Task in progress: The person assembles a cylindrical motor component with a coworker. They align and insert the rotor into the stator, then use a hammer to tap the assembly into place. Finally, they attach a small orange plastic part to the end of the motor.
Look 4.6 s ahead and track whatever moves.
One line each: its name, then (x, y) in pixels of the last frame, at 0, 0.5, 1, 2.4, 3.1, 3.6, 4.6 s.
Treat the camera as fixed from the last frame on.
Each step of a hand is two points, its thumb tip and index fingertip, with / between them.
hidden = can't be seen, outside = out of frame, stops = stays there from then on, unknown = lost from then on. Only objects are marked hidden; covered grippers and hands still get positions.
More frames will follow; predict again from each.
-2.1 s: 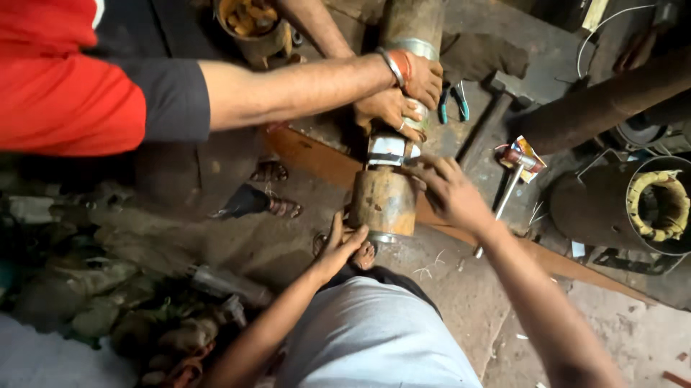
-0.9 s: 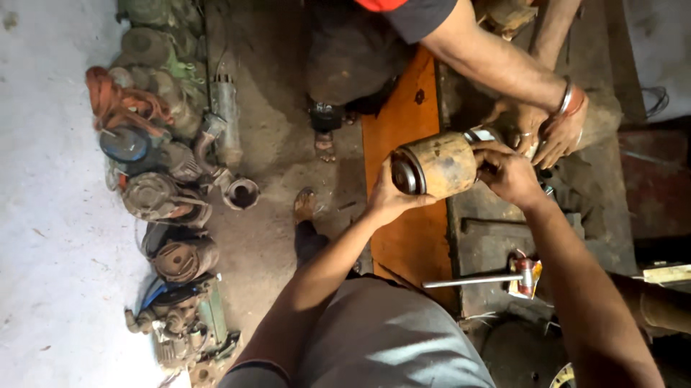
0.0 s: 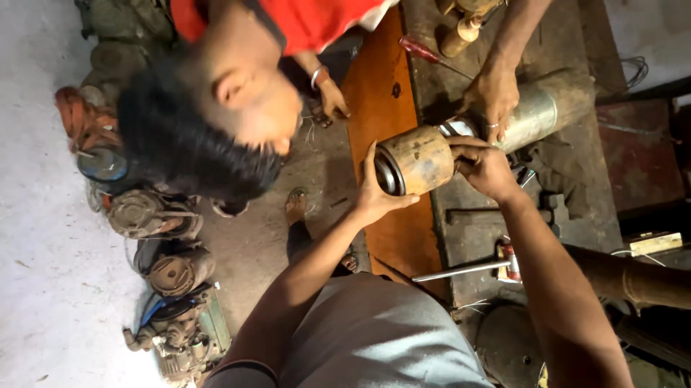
rusty cylindrical motor assembly: (477, 133) (479, 128) (465, 118) (474, 122) (463, 133) (462, 133) (458, 125)
left hand: (415, 201)/(370, 142) (387, 202)/(370, 165) (387, 198)/(375, 182) (363, 169)/(354, 154) (359, 169)/(356, 156) (360, 173)/(356, 156) (378, 187)/(349, 145)
right hand: (453, 164)/(448, 152) (455, 161)/(453, 145) (435, 199)/(435, 186) (470, 159)/(474, 155) (433, 141)/(428, 122) (434, 135)/(435, 114) (475, 135)/(495, 111)

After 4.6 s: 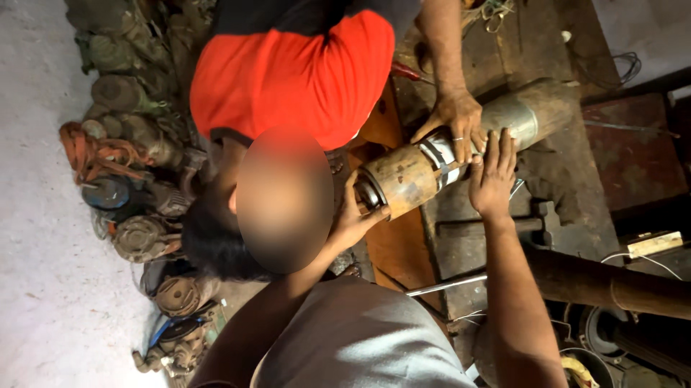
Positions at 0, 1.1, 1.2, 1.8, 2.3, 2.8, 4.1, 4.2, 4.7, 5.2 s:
rusty cylindrical motor assembly: (459, 149) (473, 141) (476, 139) (482, 140) (473, 143) (470, 150) (480, 140) (478, 132) (442, 167) (435, 173)
left hand: (386, 211)/(354, 172) (389, 203)/(358, 166) (391, 205)/(360, 163) (403, 199)/(374, 156) (385, 193)/(359, 169) (389, 200)/(377, 187) (439, 127)/(445, 109) (446, 120)/(455, 105) (499, 113)/(512, 87) (502, 115)/(508, 92)
right hand: (476, 158)/(493, 134) (558, 103)/(592, 100) (564, 96)/(594, 97) (560, 92)/(593, 101) (557, 94)/(593, 101) (551, 105)/(585, 110) (535, 142)/(548, 142) (502, 181)/(500, 183) (401, 240)/(389, 230) (392, 254)/(380, 241)

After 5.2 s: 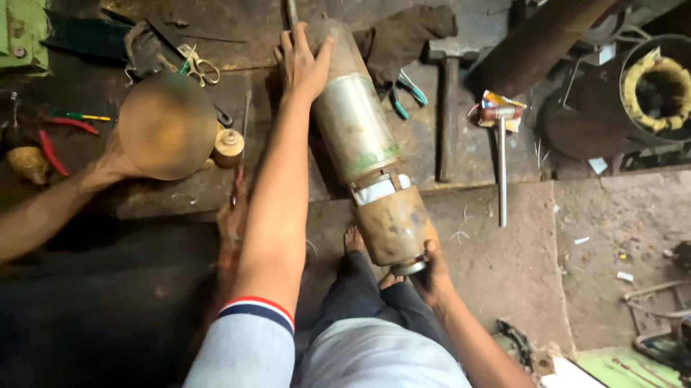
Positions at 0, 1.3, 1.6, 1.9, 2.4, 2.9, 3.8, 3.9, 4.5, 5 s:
rusty cylindrical motor assembly: (365, 151) (367, 156) (373, 165) (367, 156) (371, 161) (367, 153) (362, 146) (362, 148) (355, 136) (354, 150)
left hand: (328, 42)/(302, 21) (393, 242)/(383, 227) (397, 242)/(382, 233) (386, 236)/(376, 221) (391, 248)/(360, 227) (382, 241)/(378, 235) (361, 209)/(343, 190) (363, 213)/(344, 189) (318, 155)/(305, 138) (303, 63)/(287, 39)
right hand: (432, 240)/(410, 228) (437, 233)/(411, 226) (439, 242)/(415, 225) (441, 221)/(407, 219) (433, 213)/(410, 214) (427, 207)/(406, 211) (421, 229)/(419, 207) (410, 233)/(421, 202) (399, 240)/(427, 200) (393, 260)/(433, 225)

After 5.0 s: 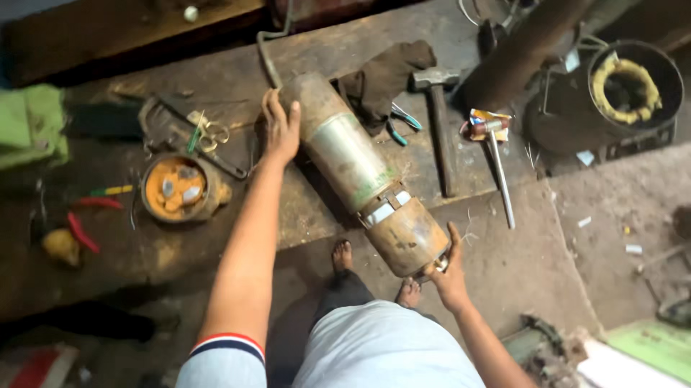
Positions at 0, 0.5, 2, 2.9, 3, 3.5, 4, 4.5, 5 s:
rusty cylindrical motor assembly: (362, 176) (358, 178) (370, 191) (382, 180) (386, 181) (387, 178) (385, 177) (393, 184) (390, 179)
small red-tipped mallet with steel handle: (497, 160) (497, 160) (497, 160) (516, 148) (515, 172) (450, 222) (453, 219) (497, 162) (472, 159)
left hand: (296, 106)/(275, 89) (303, 88)/(289, 79) (386, 207)/(396, 177) (421, 234)/(381, 216) (423, 233)/(395, 218) (443, 235)/(389, 219) (440, 233)/(384, 222) (401, 231)/(355, 216) (441, 236)/(425, 222)
right hand: (425, 271)/(452, 227) (442, 262)/(447, 238) (481, 259)/(484, 253) (527, 199)/(523, 194) (531, 227)/(524, 204) (501, 248)/(481, 224) (510, 242)/(491, 228) (516, 193)/(521, 171) (473, 258)/(463, 213)

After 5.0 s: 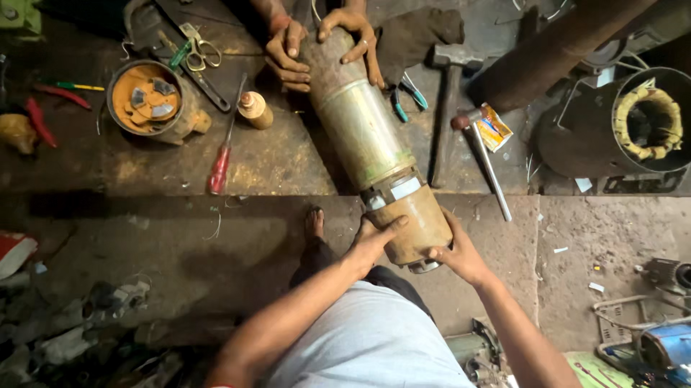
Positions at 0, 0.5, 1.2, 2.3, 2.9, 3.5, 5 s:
rusty cylindrical motor assembly: (376, 151) (378, 150) (364, 168) (364, 168) (343, 160) (336, 155) (330, 149)
heavy iron hammer with dark handle: (447, 105) (447, 105) (447, 105) (446, 147) (373, 372) (314, 315) (309, 312)
left hand: (404, 220)/(396, 204) (400, 209)/(392, 198) (306, 190)/(298, 180) (289, 199)/(294, 189) (343, 268)/(374, 278) (334, 262)/(379, 275) (329, 255)/(370, 270)
right hand: (430, 252)/(439, 206) (423, 234)/(434, 188) (449, 236)/(451, 218) (409, 201)/(427, 188) (354, 378)/(380, 368) (302, 329)/(321, 311) (298, 324)/(318, 312)

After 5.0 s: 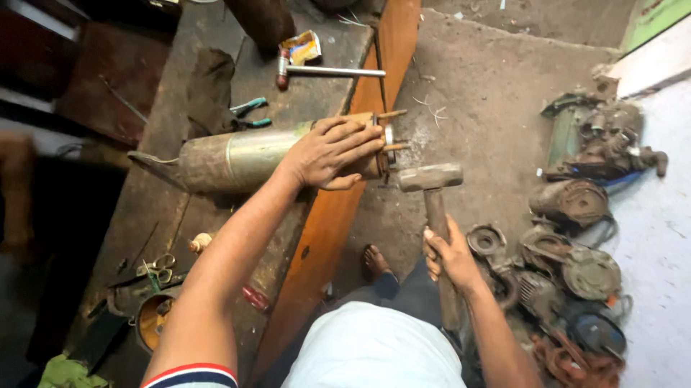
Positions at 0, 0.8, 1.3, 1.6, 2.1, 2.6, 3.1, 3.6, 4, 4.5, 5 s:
rusty cylindrical motor assembly: (281, 156) (282, 150) (289, 147) (302, 149) (308, 154) (311, 147) (307, 147) (312, 149) (307, 152) (306, 143) (308, 142)
heavy iron hammer with dark handle: (438, 226) (490, 173) (472, 116) (384, 68) (341, 99) (341, 99) (341, 99) (341, 99) (341, 99) (334, 93) (450, 17)
left hand: (356, 179)/(380, 140) (347, 138)/(332, 110) (325, 118)/(306, 100) (347, 126)/(328, 108) (347, 128)/(328, 111) (331, 111)/(309, 97) (335, 107)/(314, 100) (335, 106)/(314, 96) (348, 121)/(327, 110) (362, 130)/(342, 118) (351, 133)/(334, 117)
right hand: (427, 234)/(431, 214) (476, 186)/(482, 173) (470, 134)/(471, 105) (400, 84)/(379, 55) (370, 64)/(358, 48) (420, 158)/(418, 113) (415, 154)/(415, 116) (421, 156)/(419, 113) (429, 83)/(422, 67) (379, 93)/(367, 74) (485, 65)/(494, 33)

